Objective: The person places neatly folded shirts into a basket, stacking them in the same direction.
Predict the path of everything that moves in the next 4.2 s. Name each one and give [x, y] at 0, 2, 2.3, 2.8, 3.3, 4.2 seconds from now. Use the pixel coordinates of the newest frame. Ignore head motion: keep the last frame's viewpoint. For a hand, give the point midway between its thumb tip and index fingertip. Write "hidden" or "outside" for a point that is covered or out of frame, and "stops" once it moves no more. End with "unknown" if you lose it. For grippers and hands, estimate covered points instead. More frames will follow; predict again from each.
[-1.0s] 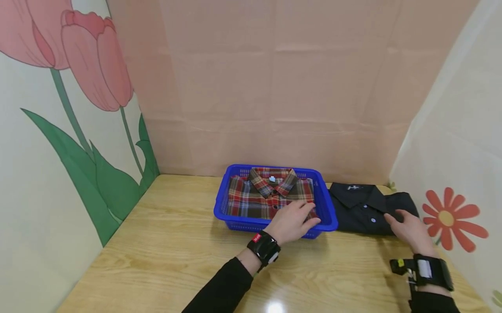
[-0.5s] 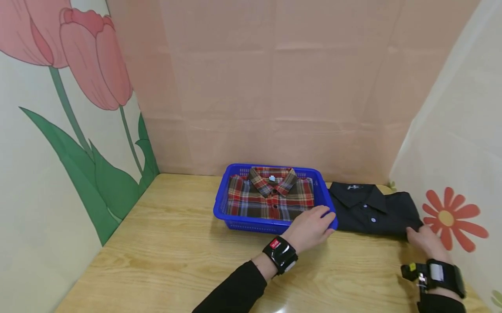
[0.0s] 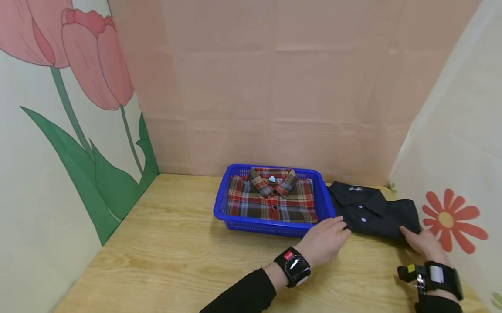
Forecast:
folded black collared shirt: [371, 214] [379, 230] [379, 231] [381, 230] [395, 217] [378, 201]
left hand: [358, 236] [360, 243] [363, 237] [368, 238] [381, 224] [343, 194]
right hand: [424, 234] [433, 234] [433, 234] [438, 229] [461, 224] [437, 197]

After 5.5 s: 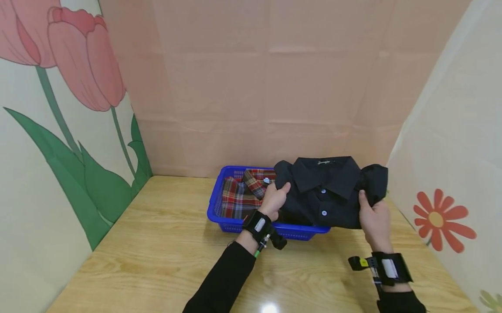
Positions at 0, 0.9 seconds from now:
folded black collared shirt: [327, 193] [287, 194]
left hand: [303, 183] [264, 177]
right hand: [375, 195] [336, 203]

